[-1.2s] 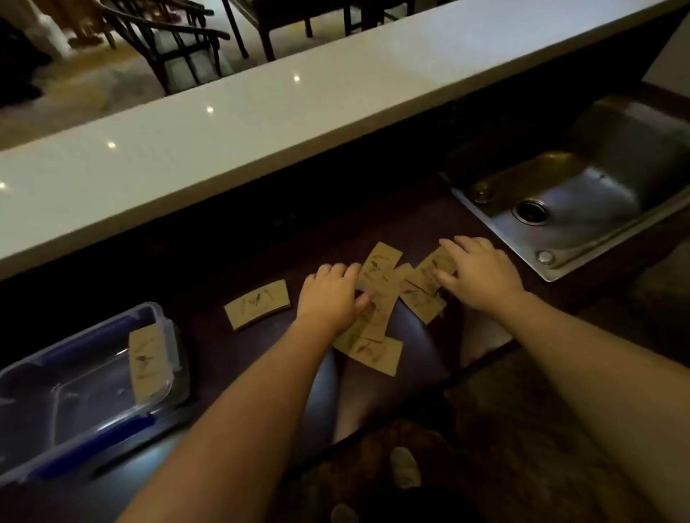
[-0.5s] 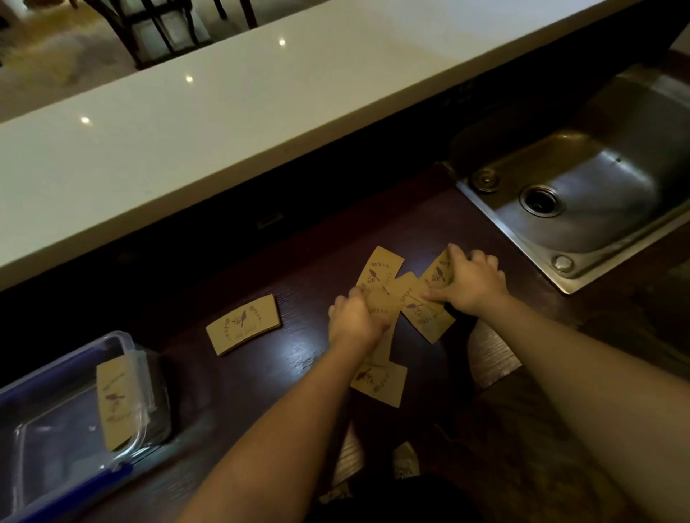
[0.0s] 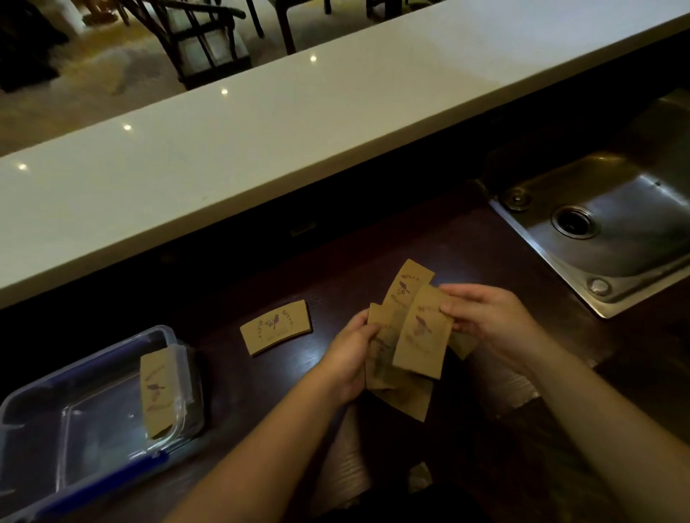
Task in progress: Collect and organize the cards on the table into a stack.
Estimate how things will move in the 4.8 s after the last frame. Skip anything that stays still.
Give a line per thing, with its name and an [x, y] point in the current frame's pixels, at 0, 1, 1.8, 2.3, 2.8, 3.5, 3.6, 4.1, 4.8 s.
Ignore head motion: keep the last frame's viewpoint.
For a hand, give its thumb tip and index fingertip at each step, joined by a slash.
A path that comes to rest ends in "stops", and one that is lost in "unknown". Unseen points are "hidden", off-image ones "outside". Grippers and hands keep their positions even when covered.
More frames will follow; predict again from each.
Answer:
brown printed card: [408, 285] [408, 285] [408, 285] [408, 285] [407, 285] [320, 375] [316, 395] [308, 390] [277, 324]
brown printed card: [424, 330] [349, 389] hidden hidden hidden hidden hidden hidden hidden
brown printed card: [460, 341] [424, 325] [321, 407] [317, 407] hidden hidden hidden hidden hidden
brown printed card: [406, 397] [406, 397] [381, 382] [341, 391] [315, 408] [287, 411] hidden hidden hidden
left hand: [378, 323]/[391, 314] [337, 364]/[349, 358] [315, 385]/[319, 372] [310, 363]/[337, 367] [308, 380]/[313, 371] [272, 365]/[303, 367] [288, 366]/[312, 369] [299, 404]/[294, 377] [251, 338]/[253, 332]
right hand: [440, 309]/[435, 291] [438, 332]/[435, 335] [385, 400]/[401, 366] [351, 381]/[353, 389] [396, 284]/[427, 295] [327, 392]/[323, 382] [320, 413]/[323, 397] [313, 378]/[308, 348] [282, 320]/[292, 316]

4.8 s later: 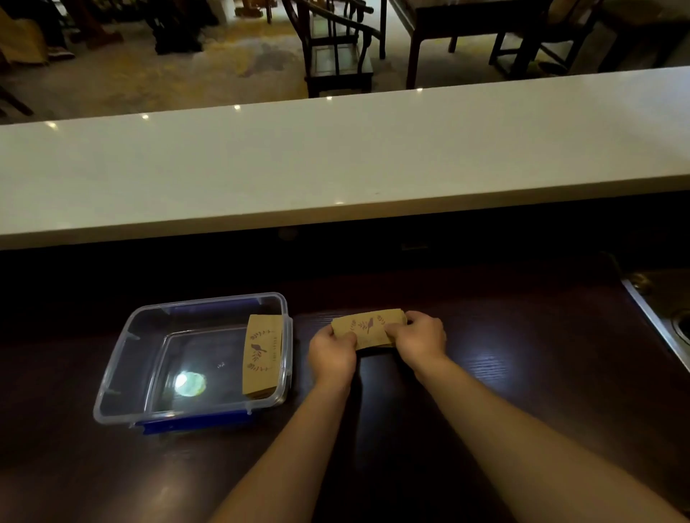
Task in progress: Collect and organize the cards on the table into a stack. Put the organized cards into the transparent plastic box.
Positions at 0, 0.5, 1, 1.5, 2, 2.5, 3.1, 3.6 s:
brown printed card: [369, 328] [370, 333] [384, 349] [392, 353] [370, 359] [302, 372] [195, 359] [222, 361]
left hand: [352, 333]/[353, 328] [364, 338]/[338, 320] [369, 369]/[353, 330] [374, 369]/[366, 341] [372, 384]/[358, 365] [300, 372]/[306, 361] [199, 355]/[200, 354] [227, 355]/[226, 355]
right hand: [385, 327]/[390, 326] [381, 340]/[392, 323] [398, 364]/[407, 321] [407, 362]/[408, 311] [380, 361]/[368, 352] [315, 363]/[306, 354] [285, 343]/[296, 327] [287, 346]/[282, 339]

